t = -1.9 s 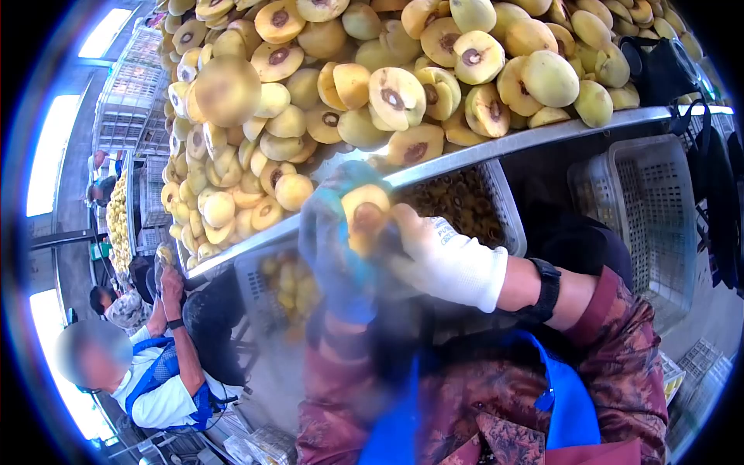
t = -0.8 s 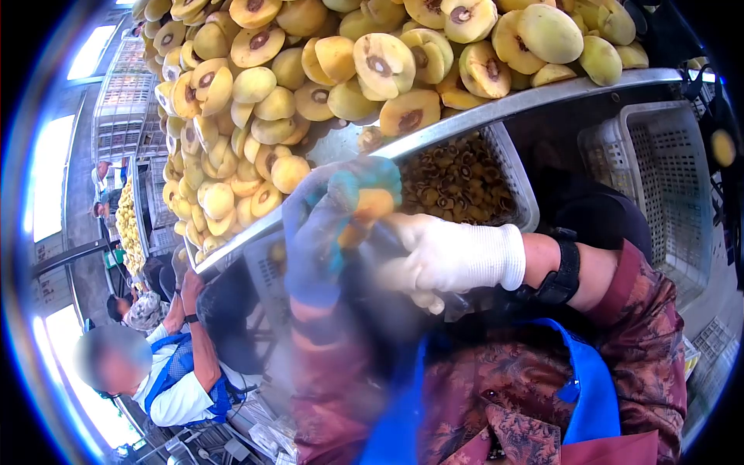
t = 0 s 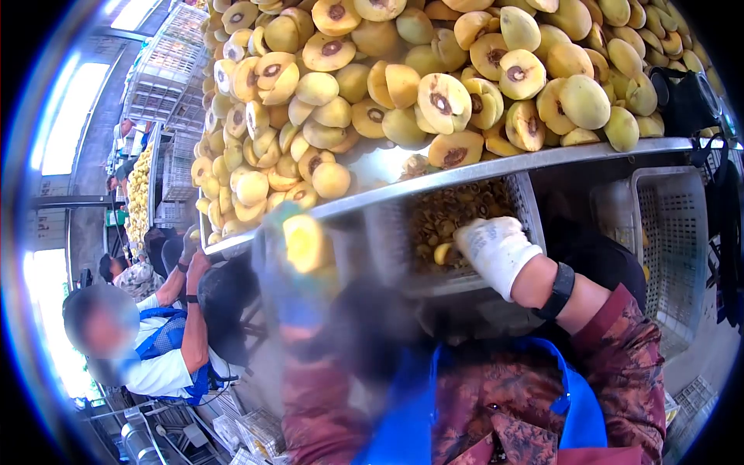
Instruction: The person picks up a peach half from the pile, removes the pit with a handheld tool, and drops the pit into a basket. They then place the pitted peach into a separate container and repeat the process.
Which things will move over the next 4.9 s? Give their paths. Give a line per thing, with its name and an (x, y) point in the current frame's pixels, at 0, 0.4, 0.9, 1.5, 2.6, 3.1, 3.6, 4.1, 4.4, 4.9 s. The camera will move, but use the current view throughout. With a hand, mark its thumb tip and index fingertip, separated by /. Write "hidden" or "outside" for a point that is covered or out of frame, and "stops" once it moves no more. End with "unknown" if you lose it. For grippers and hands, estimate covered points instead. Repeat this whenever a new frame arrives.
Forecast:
black-handled pitting tool: (457, 250) (445, 247) (425, 243) (428, 226) (453, 184) (435, 218) (433, 228) (422, 246) (420, 251) (421, 270)
yellow peach half: (331, 180) (329, 170) (325, 183) (400, 213) (416, 186) (403, 200) (410, 212) (410, 221) (408, 225) (416, 231)
left hand: (269, 224)/(285, 207) (349, 180)/(315, 163) (285, 176)/(326, 155) (362, 183)/(408, 170) (377, 184)/(411, 145) (359, 195)/(394, 167) (383, 199)/(396, 167) (390, 234)/(383, 194) (383, 220)/(382, 187) (431, 221)/(437, 199)
right hand: (476, 251)/(468, 244) (468, 254)/(461, 249) (422, 272)/(421, 240) (426, 246)/(432, 217) (420, 193)/(435, 163) (433, 237)/(439, 202) (434, 245)/(439, 221) (421, 263)/(421, 239) (420, 272)/(418, 243) (422, 292)/(417, 266)

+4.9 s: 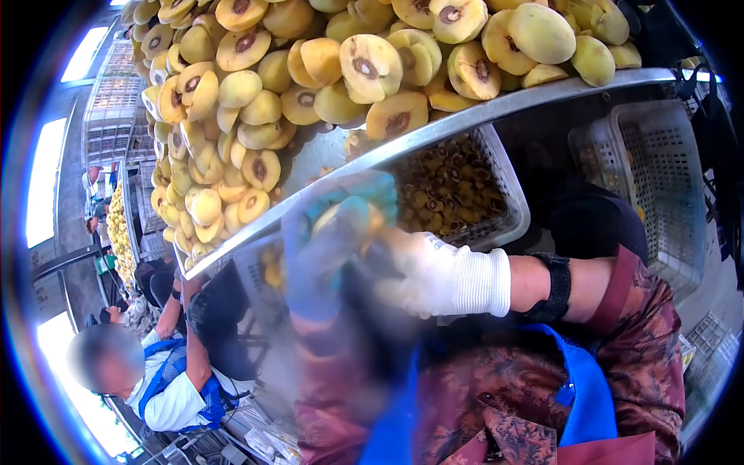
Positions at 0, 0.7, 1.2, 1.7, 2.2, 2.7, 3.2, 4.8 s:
black-handled pitting tool: (378, 262) (371, 280) (371, 263) (407, 192) (476, 103) (460, 64) hidden hidden
yellow peach half: (349, 226) (348, 226) (261, 264) (265, 290) hidden hidden hidden hidden
large pale peach half: (371, 67) (371, 67) (371, 67) (371, 67) (371, 67) (371, 67) hidden (326, 138)
left hand: (363, 210)/(373, 180) (300, 212)/(353, 178) (214, 245)/(248, 214) (439, 295)/(445, 282) (433, 228)/(430, 220) (470, 290)/(479, 280) (355, 66)/outside (350, 129)/(352, 107)
right hand: (381, 288)/(374, 256) (364, 320)/(384, 319) (380, 282)/(365, 252) (417, 213)/(404, 185) (446, 138)/(435, 99) (404, 82)/(411, 51) (379, 3)/outside (369, 91)/(343, 98)

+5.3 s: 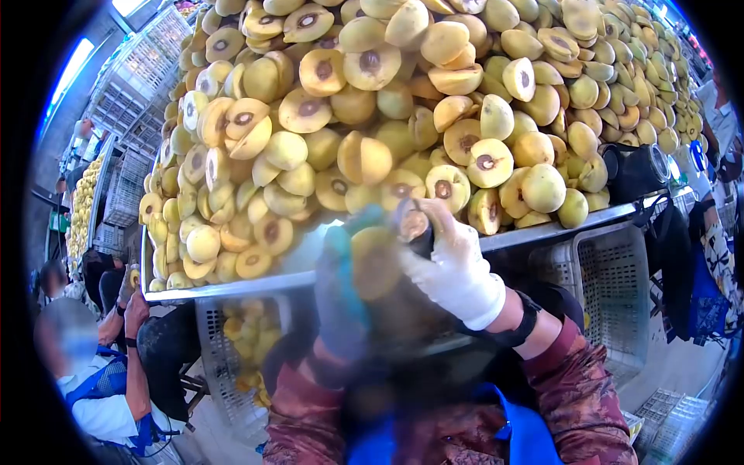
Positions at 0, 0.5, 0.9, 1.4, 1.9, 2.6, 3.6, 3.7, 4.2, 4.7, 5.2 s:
black-handled pitting tool: (418, 236) (400, 256) (391, 267) (385, 288) (392, 298) (390, 300) (412, 317) (413, 320) (421, 330) (425, 333) (411, 331)
large pale peach half: (374, 262) (350, 253) (364, 260) (372, 269) (391, 272) (386, 262) (398, 275) (400, 279) (407, 287) (419, 290) (340, 277)
left hand: (330, 235)/(369, 215) (296, 228)/(345, 209) (315, 241)/(346, 214) (368, 264)/(353, 234) (359, 252)/(374, 218) (376, 251)/(373, 220) (420, 280)/(421, 244) (419, 285)/(422, 251) (428, 301)/(429, 258) (416, 294)/(433, 254) (285, 251)/(326, 228)
right hand: (397, 249)/(409, 207) (381, 274)/(388, 237) (387, 289)/(391, 254) (380, 309)/(386, 278) (385, 324)/(382, 297) (371, 326)/(365, 298) (394, 343)/(394, 332) (396, 348)/(399, 341) (406, 361)/(416, 358) (433, 354)/(438, 361) (416, 331)/(403, 320)

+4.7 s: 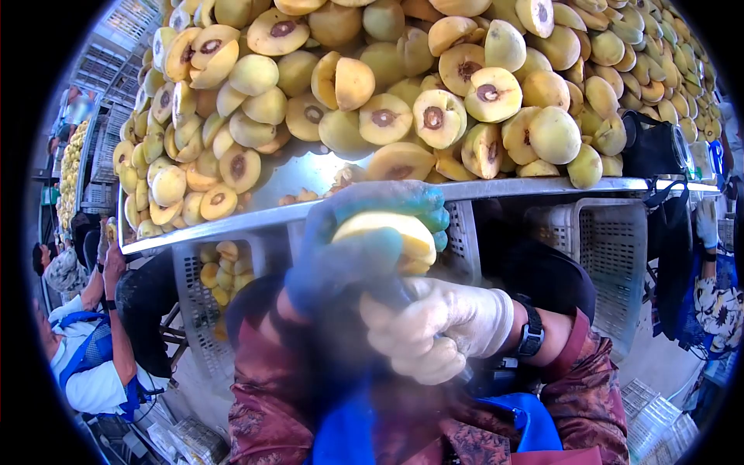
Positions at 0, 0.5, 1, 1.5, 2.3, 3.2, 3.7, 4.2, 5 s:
black-handled pitting tool: (393, 296) (383, 286) (422, 238) (466, 181) (421, 155) (392, 193) (369, 208) (354, 223) (357, 255)
large pale peach half: (386, 238) (291, 214) hidden hidden hidden hidden hidden hidden hidden
yellow peach half: (400, 164) (400, 164) (400, 164) (381, 156) (361, 169) (358, 215) (320, 191) (333, 202) (358, 217)
left hand: (380, 243)/(413, 192) (223, 184)/(282, 156) (374, 189)/(360, 131) (376, 167)/(366, 126) (297, 169)/(331, 144) (332, 178)/(355, 154) (268, 164)/(316, 136) (321, 203)/(325, 153) (330, 195)/(360, 186)
right hand: (400, 326)/(407, 333) (389, 287)/(375, 272) (424, 262)/(426, 262) (452, 200)/(466, 169) (386, 170)/(397, 139) (393, 199)/(388, 170) (346, 235)/(367, 187) (347, 243)/(360, 211) (355, 286)/(354, 249)

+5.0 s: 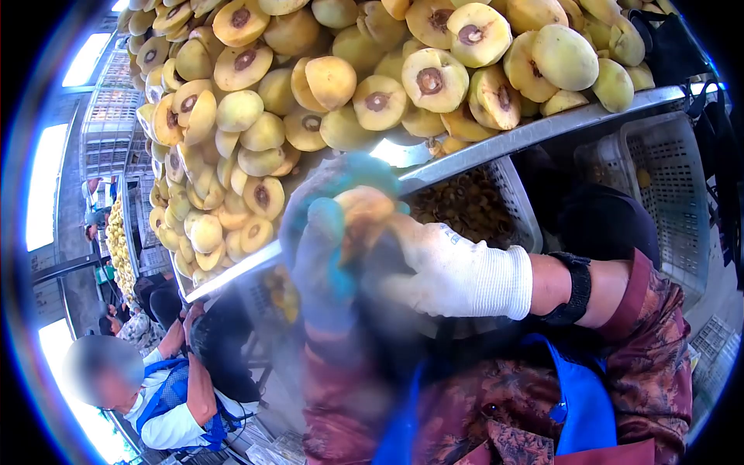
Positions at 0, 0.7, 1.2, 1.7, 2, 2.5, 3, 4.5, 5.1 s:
black-handled pitting tool: (386, 253) (413, 278) (396, 267) (399, 247) (400, 232) (404, 201) (399, 169) (375, 239) (394, 267)
yellow peach half: (364, 217) (395, 225) (308, 223) hidden hidden hidden hidden hidden hidden
orange-yellow peach half: (331, 81) (331, 81) (331, 81) (331, 81) (340, 60) (323, 166) (374, 210) (340, 217) (374, 227)
left hand: (320, 207)/(362, 183) (363, 230)/(398, 193) (255, 199)/(301, 151) (263, 194)/(222, 127) (326, 96)/(358, 62) (287, 178)/(312, 131) (323, 201)/(352, 158) (309, 235)/(317, 170) (376, 224)/(393, 186)
right hand: (388, 287)/(384, 247) (399, 325)/(427, 317) (411, 280)/(392, 252) (437, 265)/(432, 256) (446, 253)/(436, 245) (391, 232)/(386, 172) (401, 193)/(381, 131) (373, 269)/(378, 226) (389, 303)/(389, 278)

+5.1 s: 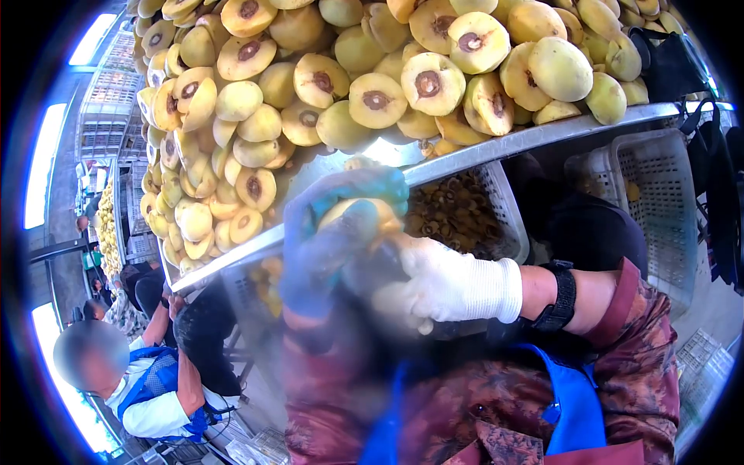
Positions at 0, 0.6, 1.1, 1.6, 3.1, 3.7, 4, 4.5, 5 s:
black-handled pitting tool: (381, 263) (396, 282) (386, 262) hidden (351, 222) (356, 245) (352, 241) (347, 238) (341, 228)
orange-yellow peach half: (364, 221) (370, 227) (344, 194) hidden hidden hidden hidden hidden hidden
yellow peach half: (377, 100) (377, 100) (377, 100) (377, 100) (316, 204) (330, 214) (330, 215) (334, 218) (324, 213)
left hand: (367, 218)/(384, 183) (376, 232)/(391, 186) (284, 183)/(327, 145) (242, 218)/(213, 186) (267, 200)/(300, 157) (279, 215)/(308, 167) (281, 209)/(304, 177) (290, 221)/(299, 169) (284, 221)/(303, 180)
right hand: (375, 297)/(375, 273) (389, 332)/(400, 320) (385, 286)/(371, 249) (434, 252)/(433, 246) (348, 244)/(356, 206) (363, 270)/(355, 240) (351, 259)/(351, 235) (343, 268)/(344, 233) (354, 249)/(352, 227)

